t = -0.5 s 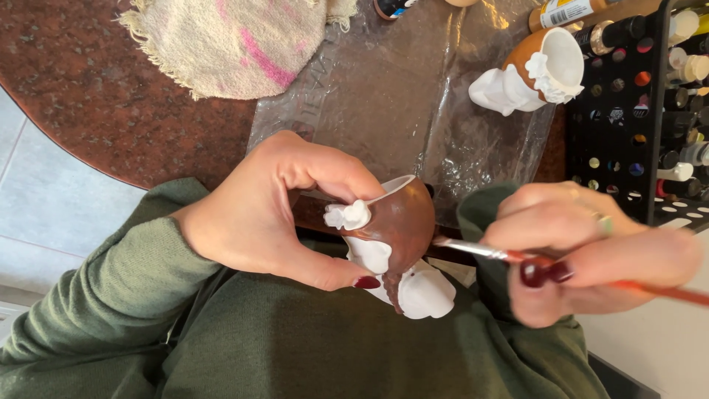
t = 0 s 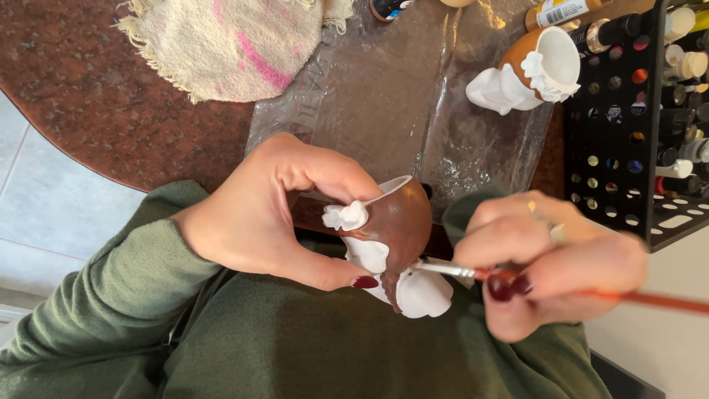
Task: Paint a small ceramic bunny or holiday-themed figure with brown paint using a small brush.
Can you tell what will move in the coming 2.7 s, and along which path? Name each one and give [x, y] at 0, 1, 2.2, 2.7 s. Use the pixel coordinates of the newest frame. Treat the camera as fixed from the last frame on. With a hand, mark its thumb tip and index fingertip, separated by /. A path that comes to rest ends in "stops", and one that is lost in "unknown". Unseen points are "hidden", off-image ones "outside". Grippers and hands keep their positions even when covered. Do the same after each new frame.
brown and white ceramic figurine: [391, 246] [390, 231] [388, 258] [384, 257]
orange-handled paintbrush: [582, 292] [500, 344] [576, 186] [580, 203]
left hand: [353, 278]/[377, 231] [357, 265]/[377, 218] [340, 285]/[370, 235] [335, 283]/[367, 233]
right hand: [490, 286]/[556, 262] [463, 300]/[481, 302] [519, 213]/[496, 220] [524, 220]/[501, 224]

